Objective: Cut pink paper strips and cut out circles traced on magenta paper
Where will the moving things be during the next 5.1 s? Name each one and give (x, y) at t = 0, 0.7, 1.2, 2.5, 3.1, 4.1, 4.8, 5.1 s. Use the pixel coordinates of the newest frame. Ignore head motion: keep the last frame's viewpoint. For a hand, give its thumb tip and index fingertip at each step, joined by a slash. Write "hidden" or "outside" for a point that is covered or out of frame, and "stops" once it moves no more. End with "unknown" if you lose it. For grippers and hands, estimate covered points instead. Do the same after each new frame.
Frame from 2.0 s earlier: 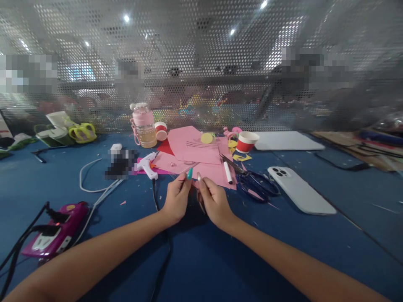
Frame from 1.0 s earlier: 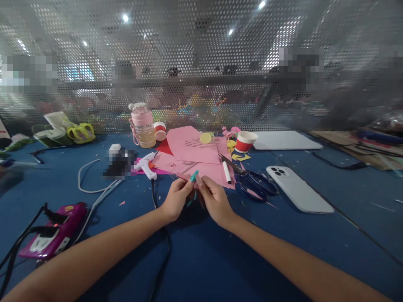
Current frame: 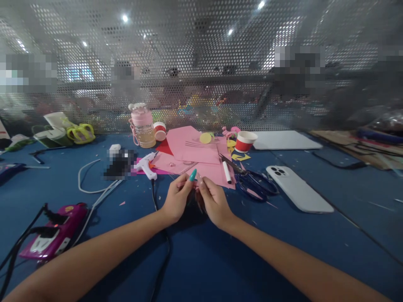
left hand: (199, 176)/(193, 187) (194, 174)/(194, 182) (199, 181)/(194, 189) (193, 173)/(191, 185) (196, 175)/(191, 186) (195, 177)/(204, 175) (202, 187)/(205, 180) (205, 186)/(206, 187)

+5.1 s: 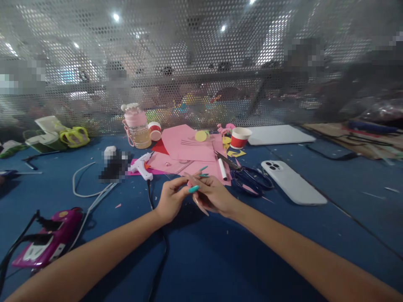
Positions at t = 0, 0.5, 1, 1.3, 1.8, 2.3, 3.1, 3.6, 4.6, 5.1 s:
left hand: (199, 185)/(200, 186) (200, 186)/(199, 185) (197, 184)/(197, 187) (196, 182)/(197, 187) (200, 183)/(198, 188) (200, 184)/(199, 183) (200, 185)/(199, 188) (202, 185)/(200, 189) (192, 179)/(189, 187) (196, 179)/(189, 190)
right hand: (190, 178)/(191, 195) (189, 184)/(196, 199) (188, 179)/(193, 195) (189, 179)/(194, 197) (188, 174)/(184, 189) (188, 176)/(194, 192) (190, 177)/(187, 187) (191, 177)/(188, 189) (190, 179)/(197, 190) (193, 197)/(193, 187)

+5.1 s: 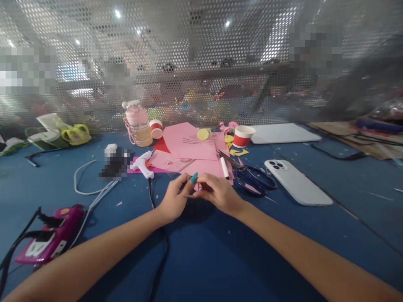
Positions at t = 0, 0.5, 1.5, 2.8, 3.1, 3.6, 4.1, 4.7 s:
small pink paper strip: (196, 187) (198, 191) (203, 190) (203, 190) (203, 190) (197, 185) (193, 178) (192, 173)
left hand: (197, 178)/(190, 189) (201, 182)/(191, 191) (205, 182)/(196, 194) (203, 181)/(196, 192) (205, 181)/(197, 192) (196, 178)/(192, 189) (188, 177)/(188, 186) (188, 174)/(192, 172)
right hand: (195, 196)/(194, 186) (196, 197)/(203, 194) (199, 190)/(203, 194) (198, 190)/(201, 191) (199, 188)/(201, 191) (200, 176)/(204, 191) (197, 172)/(202, 188) (187, 172)/(194, 185)

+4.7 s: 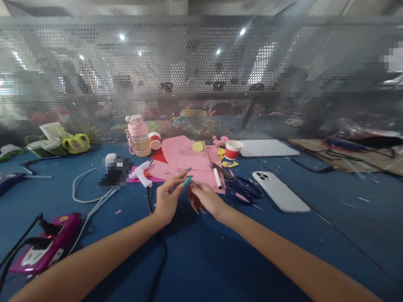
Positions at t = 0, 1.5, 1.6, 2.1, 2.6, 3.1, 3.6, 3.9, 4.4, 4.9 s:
large dark blue scissors: (235, 183) (219, 190) (219, 190) (219, 193) (219, 194) (228, 180) (235, 182) (238, 187) stops
left hand: (187, 183)/(190, 182) (193, 184)/(196, 183) (192, 185)/(197, 183) (192, 188)/(197, 187) (193, 189)/(197, 188) (195, 183)/(196, 183) (195, 184)/(196, 179) (195, 186)/(195, 178) (197, 190)/(196, 188) (197, 194)/(192, 184)
right hand: (186, 181)/(192, 193) (212, 196)/(216, 190) (211, 199)/(215, 192) (209, 200)/(215, 192) (210, 201)/(215, 193) (224, 184)/(232, 186) (234, 182)/(247, 182) (217, 176)/(219, 192) (191, 181)/(191, 190) (195, 181)/(199, 195)

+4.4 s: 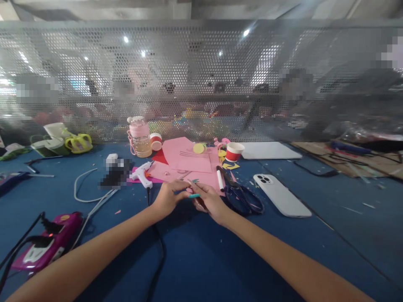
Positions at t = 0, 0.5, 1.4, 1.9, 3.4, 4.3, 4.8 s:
left hand: (196, 192)/(196, 190) (196, 196)/(191, 185) (191, 190)/(189, 200) (195, 189)/(190, 199) (196, 198)/(184, 202) (197, 186)/(188, 201) (195, 189)/(189, 204)
right hand: (190, 182)/(190, 192) (194, 182)/(198, 196) (192, 188)/(192, 202) (193, 188)/(194, 201) (193, 189)/(198, 189) (195, 185)/(201, 200) (194, 185)/(199, 201)

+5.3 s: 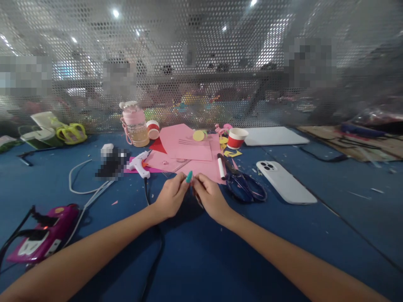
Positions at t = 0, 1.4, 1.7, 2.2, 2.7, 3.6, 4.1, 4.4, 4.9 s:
small pink paper strip: (191, 182) (191, 185) (190, 185) (189, 186) (190, 186) (190, 188) (191, 189) (191, 191) (190, 185)
right hand: (190, 176)/(196, 189) (195, 178)/(194, 191) (194, 178)/(195, 192) (192, 178)/(193, 192) (193, 178)/(194, 192) (195, 179)/(191, 192) (195, 182)/(190, 193) (195, 183)/(191, 195) (194, 179)/(194, 193)

